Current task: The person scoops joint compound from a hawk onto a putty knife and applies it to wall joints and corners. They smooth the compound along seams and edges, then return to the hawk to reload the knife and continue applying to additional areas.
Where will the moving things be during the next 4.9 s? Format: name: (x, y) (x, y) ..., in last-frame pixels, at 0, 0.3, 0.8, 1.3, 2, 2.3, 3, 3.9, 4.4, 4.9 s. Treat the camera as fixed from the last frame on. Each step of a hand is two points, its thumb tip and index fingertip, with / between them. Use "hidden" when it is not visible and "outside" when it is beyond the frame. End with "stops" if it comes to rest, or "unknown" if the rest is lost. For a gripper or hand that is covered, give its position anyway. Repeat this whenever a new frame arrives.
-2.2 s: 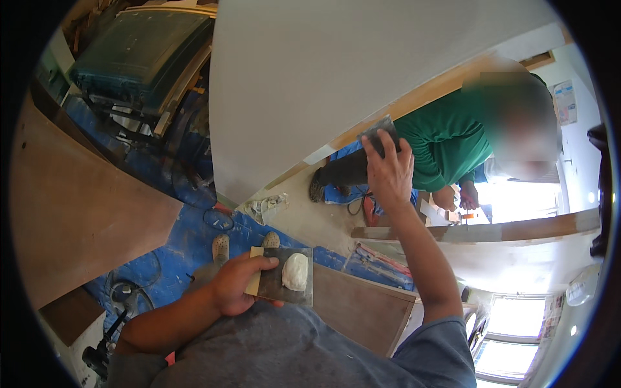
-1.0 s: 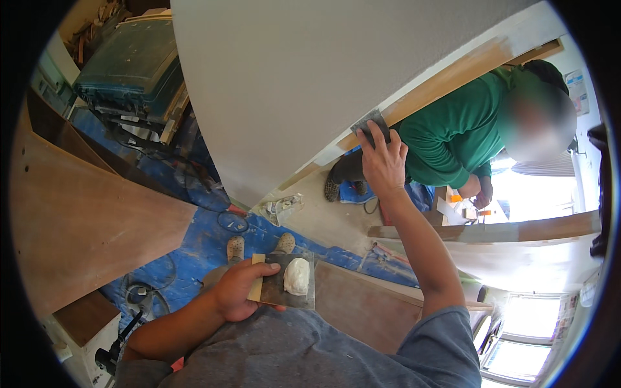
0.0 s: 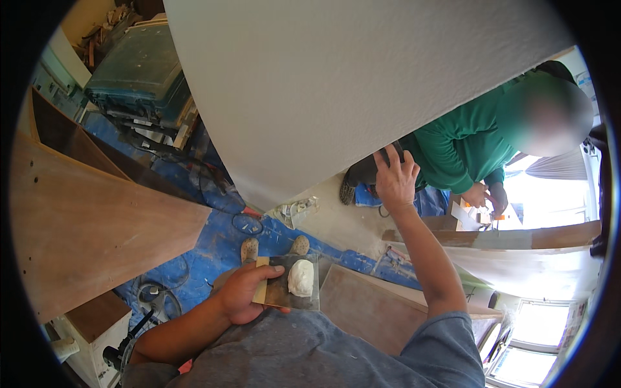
metal putty knife (applying blade): (390, 153) (378, 146) (376, 179) (349, 245) (377, 196) (392, 188) (452, 114) (388, 142) (364, 164) (342, 265)
wide metal blade used as a hawk for compound: (288, 281) (288, 282) (287, 272) (298, 259) (285, 262) (292, 255) (290, 258) (284, 261) (282, 260) (297, 240)
left hand: (277, 268)/(293, 268) (277, 268)/(291, 268) (276, 259)/(293, 257) (280, 245)/(299, 227) (269, 248)/(286, 239) (278, 242)/(295, 238) (277, 245)/(291, 232) (270, 248)/(281, 237) (268, 248)/(280, 238) (278, 228)/(295, 223)
right hand: (384, 168)/(377, 149) (376, 163)/(367, 145) (368, 208)/(378, 175) (348, 265)/(344, 232) (388, 202)/(382, 194) (398, 201)/(399, 184) (460, 123)/(463, 114) (395, 151)/(398, 145) (371, 173)/(373, 166) (341, 284)/(356, 278)

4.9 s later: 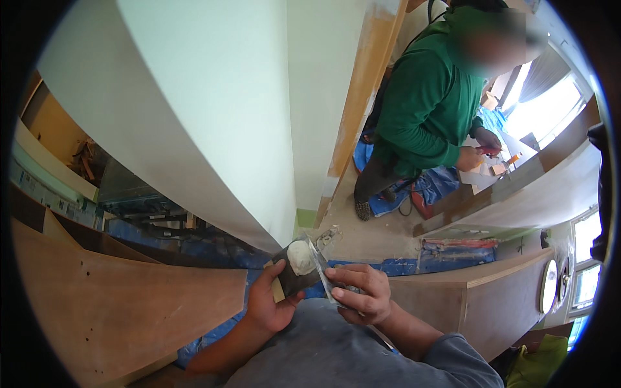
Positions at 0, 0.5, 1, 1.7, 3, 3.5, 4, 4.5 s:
metal putty knife (applying blade): (324, 275) (323, 274) (325, 281) (364, 272) (313, 179) (314, 176) (312, 184) (310, 179)
wide metal blade used as a hawk for compound: (295, 268) (286, 290) (265, 296) (290, 285) (220, 291) stops
left hand: (276, 263)/(290, 255) (265, 280)/(281, 272) (249, 282)/(267, 272) (274, 273)/(289, 264) (211, 272)/(229, 277) stops
right hand: (336, 291)/(331, 280) (343, 287)/(315, 278) (357, 295)/(322, 293) (386, 284)/(366, 272) (299, 175)/(318, 179) (299, 172)/(319, 177) (298, 185)/(316, 184) (298, 180)/(316, 177)

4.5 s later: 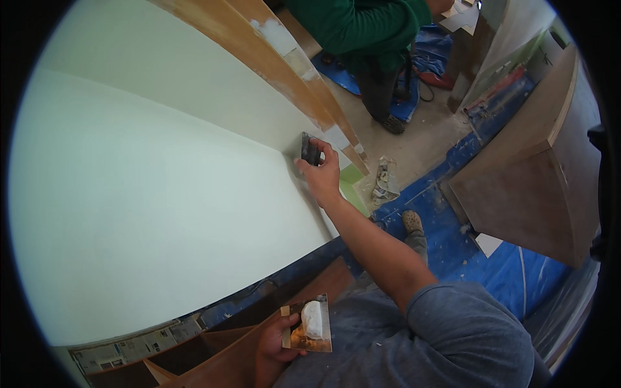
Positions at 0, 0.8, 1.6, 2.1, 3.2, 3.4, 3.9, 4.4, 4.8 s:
metal putty knife (applying blade): (310, 149) (319, 155) (330, 155) (334, 160) (331, 153) (321, 161) (325, 163) (335, 159) (336, 168)
right hand: (300, 161)/(314, 142) (311, 165)/(324, 149) (317, 164)/(331, 150) (321, 169)/(334, 156) (316, 164)/(331, 151) (313, 168)/(326, 152) (315, 175)/(327, 161) (323, 167)/(338, 157) (325, 175)/(336, 163)

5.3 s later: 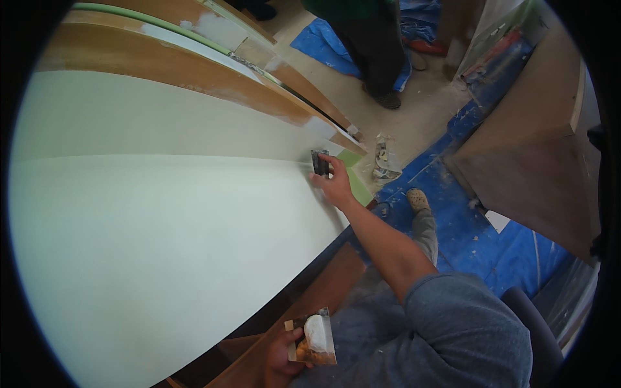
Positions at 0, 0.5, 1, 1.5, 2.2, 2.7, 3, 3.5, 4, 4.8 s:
metal putty knife (applying blade): (320, 163) (359, 272) (407, 244) (433, 214) (559, 202) (493, 321) (511, 365) (563, 317) (577, 312) hidden
wide metal blade used as a hawk for compound: (310, 339) (326, 292) (345, 293) (308, 271) (410, 281) (422, 327) (459, 328) (513, 322) (567, 325) hidden
left hand: (289, 330)/(308, 321) (302, 292)/(319, 279) (314, 289)/(335, 269) (337, 302)/(297, 260) (404, 312)/(417, 289) (401, 340)/(434, 287) (435, 331)/(463, 298) (501, 325)/(518, 301) (569, 321)/(575, 309) (560, 330)/(557, 337)
right hand: (314, 177)/(322, 156) (386, 313)/(364, 270) (422, 277)/(401, 249) (465, 202)/(427, 194) (588, 203)/(556, 173) (492, 324)/(471, 367) (492, 356)/(517, 375) (549, 342)/(578, 302) unknown

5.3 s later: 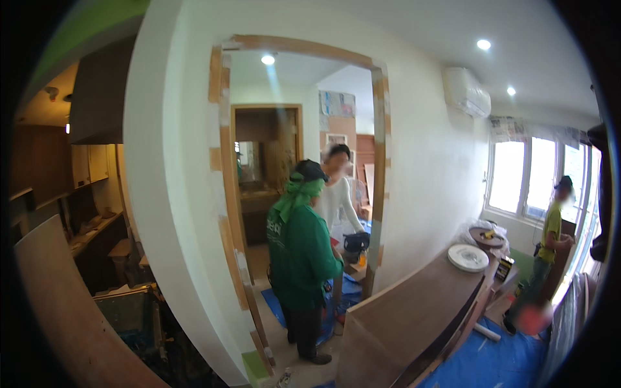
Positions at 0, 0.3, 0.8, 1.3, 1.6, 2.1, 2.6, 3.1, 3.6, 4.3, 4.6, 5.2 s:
metal putty knife (applying blade): hidden (433, 377) outside outside outside outside outside outside outside hidden hidden hidden
left hand: outside (337, 377)/(351, 384) (332, 384)/outside outside outside outside outside outside outside outside outside outside
right hand: outside outside/(435, 381) outside outside outside outside outside outside outside outside outside outside

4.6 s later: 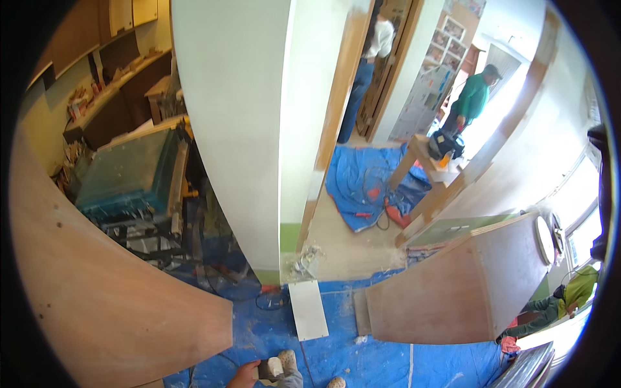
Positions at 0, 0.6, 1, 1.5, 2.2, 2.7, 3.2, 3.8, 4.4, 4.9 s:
metal putty knife (applying blade): hidden hidden hidden hidden hidden hidden hidden (393, 115) (391, 102) (477, 36)
wide metal blade used as a hawk for compound: (270, 369) hidden hidden hidden hidden (346, 218) (385, 85) (414, 63) (419, 83) (386, 15)
left hand: (256, 362)/(262, 362) (248, 335)/(259, 336) (266, 316)/(281, 318) (290, 270)/(300, 276) (298, 228)/(306, 237) (329, 181)/(348, 192) (357, 69)/(382, 78) (384, 45)/(406, 58) (384, 79)/(394, 95) (351, 3)/(378, 12)
right hand: (350, 385)/(352, 380) (340, 381)/(339, 376) (345, 347)/(343, 342) (407, 246)/(407, 256) (458, 236)/(455, 233) (453, 225)/(451, 225) (434, 227)/(434, 222) (419, 153)/(420, 144) (421, 111)/(405, 108) (485, 38)/(478, 38)

